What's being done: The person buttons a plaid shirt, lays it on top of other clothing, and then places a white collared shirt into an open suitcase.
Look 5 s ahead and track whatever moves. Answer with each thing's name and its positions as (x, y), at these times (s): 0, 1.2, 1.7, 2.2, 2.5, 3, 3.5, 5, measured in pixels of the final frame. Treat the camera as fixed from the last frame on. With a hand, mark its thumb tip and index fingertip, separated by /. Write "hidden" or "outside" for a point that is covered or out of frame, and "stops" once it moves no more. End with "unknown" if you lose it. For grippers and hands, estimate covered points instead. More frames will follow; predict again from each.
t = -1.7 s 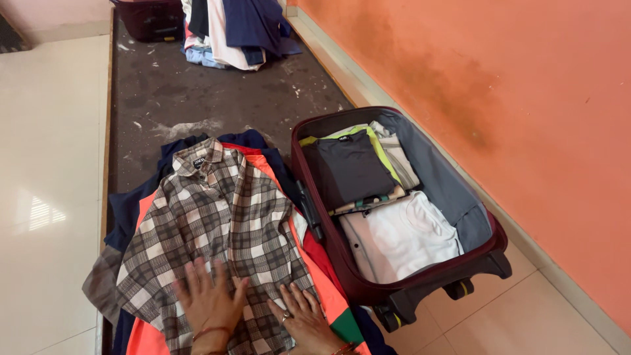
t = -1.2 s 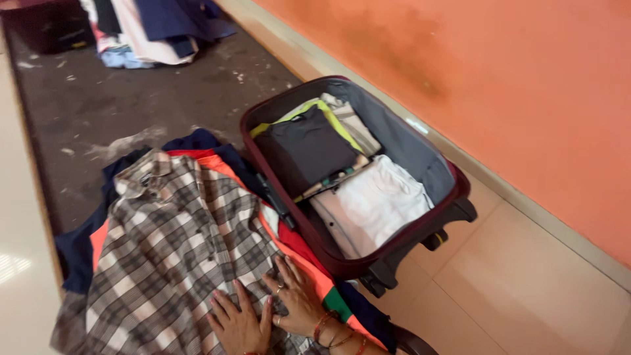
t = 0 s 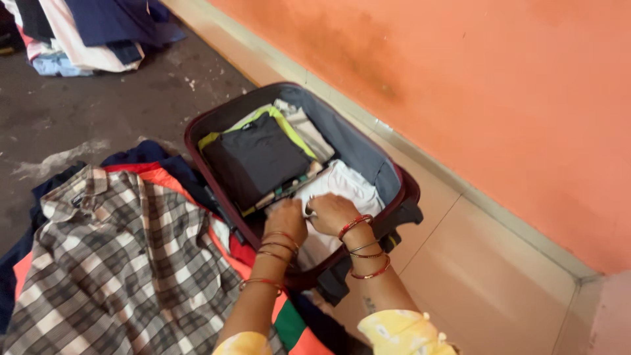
white Adidas T-shirt with black piping: (330, 202) (335, 189) (322, 199) (322, 201) (321, 199) (320, 199) (322, 189) (274, 229)
left hand: (300, 215)/(300, 208) (296, 184)/(292, 199) (309, 235)/(296, 223) (308, 236)/(301, 227) (311, 237)/(314, 208) (311, 235)/(305, 219) (300, 204)/(293, 193) (264, 242)/(250, 239)
right hand: (312, 215)/(314, 212) (330, 211)/(323, 201) (329, 223)/(332, 202) (329, 225)/(335, 206) (329, 224)/(326, 216) (331, 235)/(330, 224) (322, 180)/(318, 171) (312, 256)/(304, 224)

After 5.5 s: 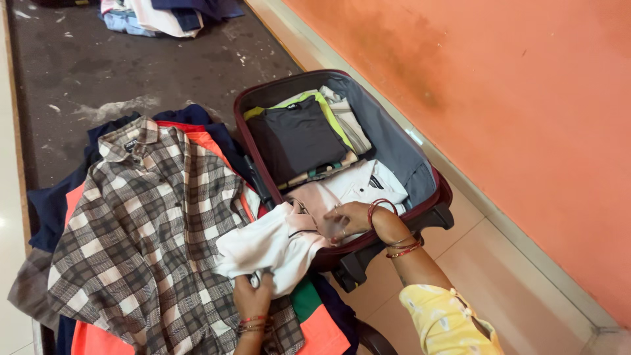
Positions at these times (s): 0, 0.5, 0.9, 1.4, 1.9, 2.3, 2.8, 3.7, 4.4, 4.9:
white Adidas T-shirt with black piping: (274, 247) (272, 243) (279, 257) (279, 261) (301, 236) (282, 262) (275, 263) (295, 282) (259, 257) (265, 251)
left hand: (267, 273)/(252, 270) (292, 251)/(274, 237) (297, 295)/(283, 287) (293, 304)/(284, 296) (285, 310)/(275, 300) (287, 314)/(290, 299) (244, 316)/(239, 313) (280, 243)/(276, 251) (319, 245)/(311, 221) (312, 264)/(291, 237)
right hand: (336, 243)/(326, 217) (338, 242)/(329, 218) (333, 241)/(311, 191) (332, 243)/(311, 231) (357, 172)/(358, 164) (328, 244)/(310, 233) (334, 231)/(333, 224) (316, 230)/(312, 223) (325, 240)/(321, 233) (322, 230)/(319, 210)

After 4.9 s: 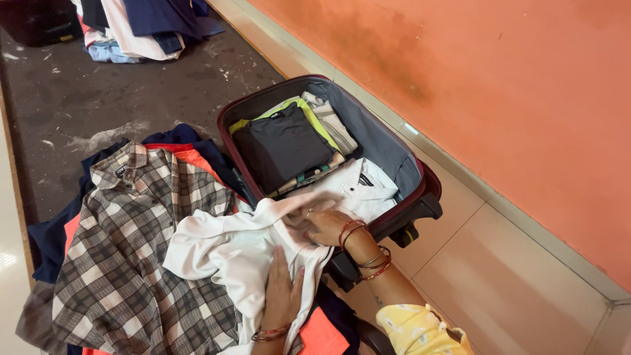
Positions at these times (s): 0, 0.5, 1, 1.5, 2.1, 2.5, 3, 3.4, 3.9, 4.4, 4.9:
white Adidas T-shirt with black piping: (254, 261) (253, 263) (250, 265) (258, 259) (253, 256) (256, 255) (255, 253) (254, 261) (254, 270) (247, 266) (244, 296)
left hand: (302, 269)/(278, 244) (296, 292)/(279, 253) (305, 241)/(296, 221) (261, 206)/(231, 210) (291, 217)/(285, 211) (275, 195)/(245, 179) (290, 262)/(274, 243) (289, 347)/(274, 307) (282, 352)/(251, 316) outside/(240, 353) outside/(236, 353)
right hand: (310, 234)/(306, 214) (308, 243)/(291, 199) (313, 248)/(303, 228) (314, 254)/(299, 227) (317, 252)/(308, 240) (315, 250)/(306, 213) (316, 247)/(303, 217) (311, 239)/(309, 227) (301, 226)/(299, 210) outside/(245, 318) outside

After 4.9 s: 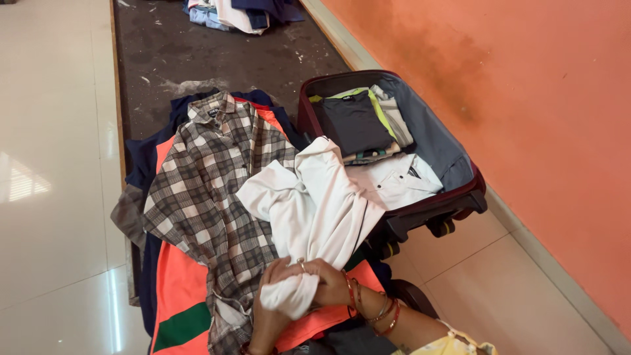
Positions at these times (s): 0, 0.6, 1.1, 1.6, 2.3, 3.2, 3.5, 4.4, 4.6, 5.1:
white Adidas T-shirt with black piping: (311, 217) (301, 260) (271, 248) (272, 246) (264, 210) (267, 205) (263, 228) (272, 236) (270, 232) (269, 243)
left hand: (305, 291)/(292, 263) (245, 258)/(235, 238) (268, 264)/(247, 237) (235, 245)/(215, 238) (254, 222)/(214, 201) (262, 267)/(240, 256) (191, 259)/(194, 253) (234, 215)/(207, 202) (229, 219)/(211, 209) (225, 214)/(220, 219)
right hand: (293, 294)/(280, 284) (319, 318)/(291, 309) (315, 227)/(312, 214) (312, 222)/(307, 217) (300, 227)/(318, 196) (323, 270)/(315, 223) (346, 225)/(348, 195) (288, 187)/(300, 157) (290, 183)/(295, 163) (272, 201)/(277, 190)

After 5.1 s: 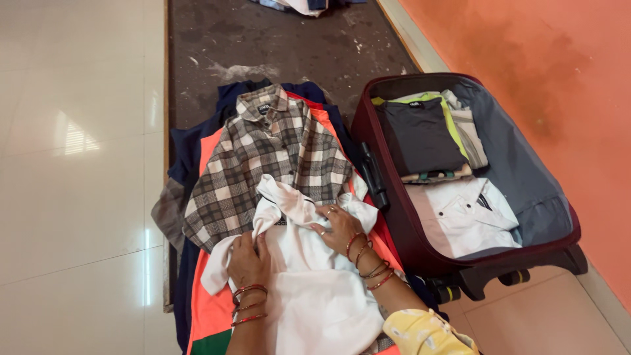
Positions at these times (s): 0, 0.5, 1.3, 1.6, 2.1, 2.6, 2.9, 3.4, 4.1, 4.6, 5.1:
white Adidas T-shirt with black piping: (306, 271) (300, 269) (308, 255) (308, 245) (282, 193) (283, 208) (284, 209) (285, 202) (288, 190) (287, 180) (287, 180)
left hand: (260, 234)/(254, 238) (253, 231)/(251, 233) (255, 232)/(256, 230) (222, 223)/(224, 225) (281, 200)/(248, 171) (275, 202)/(246, 180) (275, 202)/(246, 180) (244, 155)/(233, 162) (285, 203)/(260, 179) (291, 182)/(294, 178) (312, 192)/(318, 192)
right hand: (312, 224)/(318, 211) (319, 216)/(322, 207) (345, 203)/(343, 200) (347, 193)/(348, 186) (310, 195)/(321, 159) (307, 196)/(316, 167) (307, 197)/(316, 168) (307, 197)/(317, 171) (305, 194)/(315, 171) stops

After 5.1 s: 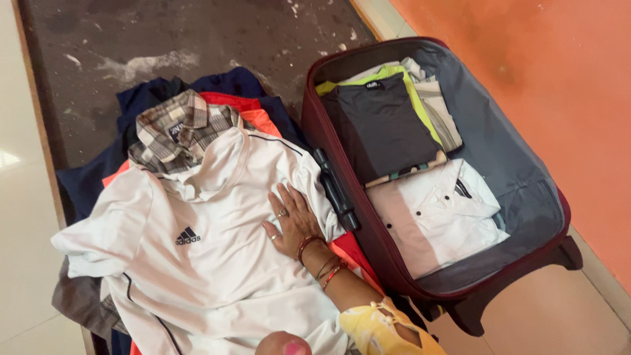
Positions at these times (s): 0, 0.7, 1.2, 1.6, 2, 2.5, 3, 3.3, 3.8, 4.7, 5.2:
white Adidas T-shirt with black piping: (229, 251) (229, 251) (229, 251) (229, 251) (229, 251) (228, 260) (219, 257) (209, 262) (208, 260) (227, 256) (235, 246)
left hand: (270, 247)/(279, 235) (251, 217)/(211, 199) (249, 226)/(208, 205) (246, 226)/(204, 206) (246, 227)/(197, 208) (248, 229)/(200, 213) (242, 229)/(187, 214) (246, 228)/(189, 213) (247, 229)/(190, 211) (237, 228)/(200, 212) (208, 217)/(187, 202)
right hand: (267, 223)/(273, 192) (267, 224)/(273, 193) (270, 223)/(274, 191) (270, 224)/(273, 189) (269, 224)/(273, 187) (256, 165)/(262, 124) (249, 140)/(251, 119) (208, 183)/(206, 143) (213, 178)/(196, 155) (247, 176)/(257, 149) (262, 167)/(279, 132)

